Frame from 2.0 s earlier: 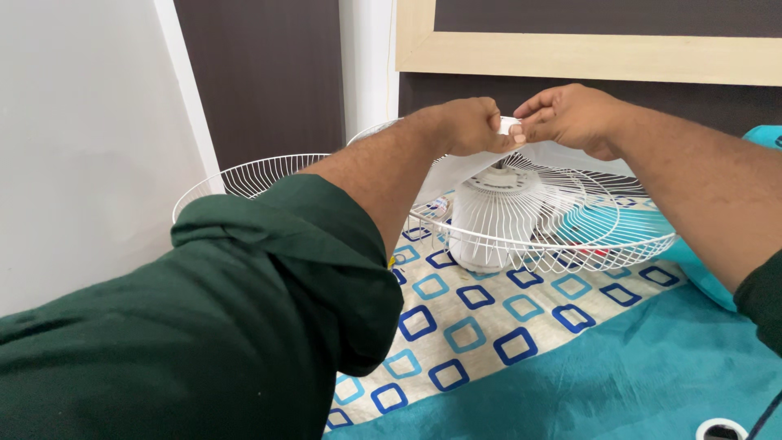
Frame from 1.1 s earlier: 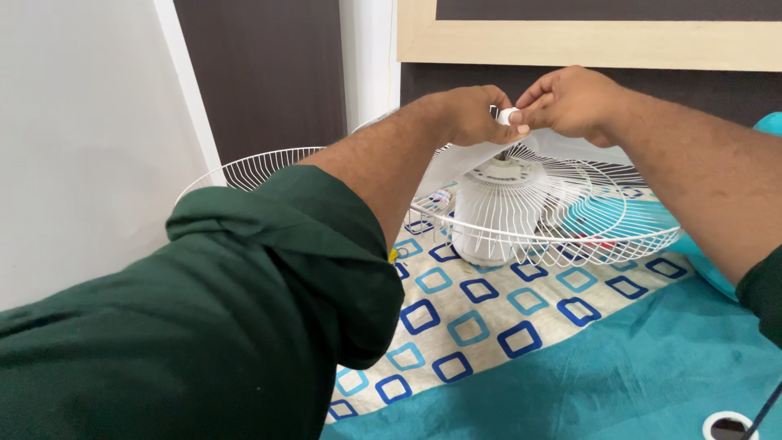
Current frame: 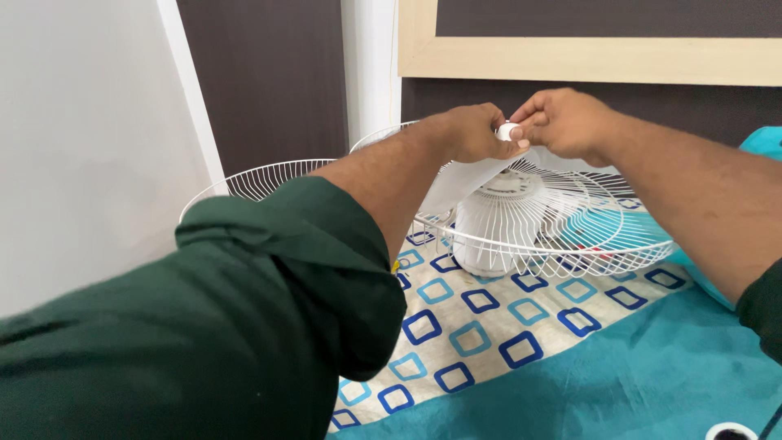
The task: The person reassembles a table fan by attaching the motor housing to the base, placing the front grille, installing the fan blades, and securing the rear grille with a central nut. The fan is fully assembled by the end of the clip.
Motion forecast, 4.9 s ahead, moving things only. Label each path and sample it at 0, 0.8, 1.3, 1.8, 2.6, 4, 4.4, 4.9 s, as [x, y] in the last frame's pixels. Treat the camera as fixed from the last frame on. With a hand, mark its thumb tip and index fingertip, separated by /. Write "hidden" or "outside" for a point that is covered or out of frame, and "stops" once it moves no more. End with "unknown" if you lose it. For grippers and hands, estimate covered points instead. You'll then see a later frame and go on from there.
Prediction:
white wire front fan grille: [279, 183] [279, 183] [279, 183] [306, 213] [181, 72] [543, 131] [538, 133] [534, 154]
white fan blade cap nut: [507, 131] [528, 143] stops
translucent fan blade rotor: [503, 159] [519, 190] [590, 232] stops
left hand: [526, 153]/[498, 128] [479, 161]/[460, 131] [322, 161]/[315, 168] [294, 253]/[298, 252] [148, 81]/[163, 95] [358, 103]/[393, 126] [409, 98]/[375, 139] [407, 127]/[374, 163]
right hand: [518, 136]/[516, 126] [494, 169]/[503, 133] [440, 189]/[449, 175] [441, 232]/[447, 203] [478, 236]/[475, 189] [738, 137]/[730, 149] [733, 155]/[730, 180] [726, 169]/[720, 198]

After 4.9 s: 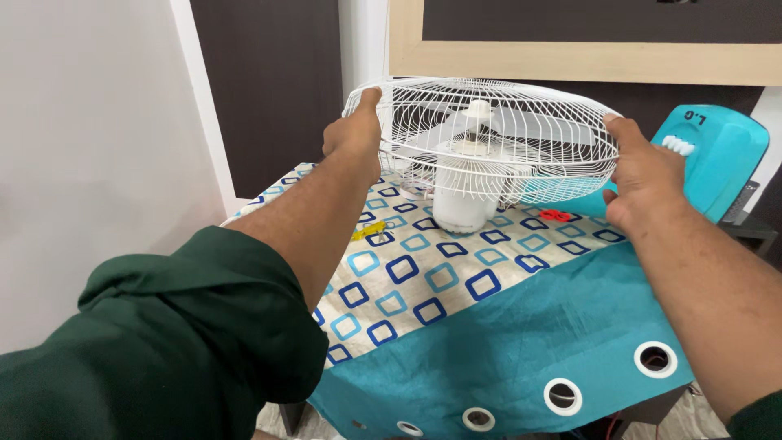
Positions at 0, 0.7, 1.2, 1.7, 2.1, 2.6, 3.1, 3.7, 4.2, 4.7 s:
white wire front fan grille: [484, 120] [482, 134] [488, 134] [491, 132] [492, 129] [488, 131] [490, 134] [483, 135] stops
yellow screwdriver: [365, 232] [365, 232] [365, 232] [365, 232] [365, 232] [365, 232] [365, 232] [372, 234] [335, 223] [323, 236]
left hand: [378, 93]/[355, 129] [377, 111]/[348, 134] [376, 112]/[341, 125] [381, 105]/[349, 110] [384, 98]/[350, 104] [382, 106]/[344, 111] [370, 109]/[343, 119] [368, 227]/[347, 224] [342, 226]/[320, 224] [391, 240]/[390, 240]
right hand: [613, 116]/[616, 142] [618, 124]/[614, 146] [631, 121]/[626, 138] [625, 121]/[592, 122] [624, 112]/[594, 115] [620, 125]/[601, 127] [643, 131]/[611, 138] [555, 263]/[565, 252] stops

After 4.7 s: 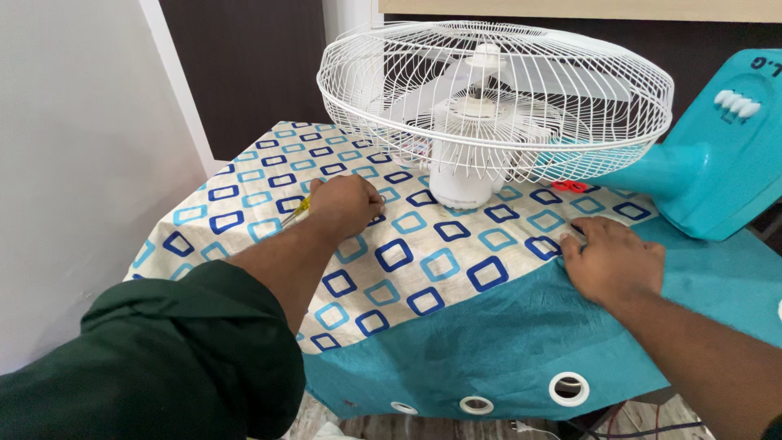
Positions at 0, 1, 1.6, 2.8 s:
left hand: [380, 212]/[379, 211] [435, 220]/[432, 221] [445, 322]/[454, 321] [427, 227]/[409, 196]
right hand: [567, 240]/[580, 221] [564, 240]/[576, 223] [549, 244]/[564, 222] [531, 244]/[541, 205]

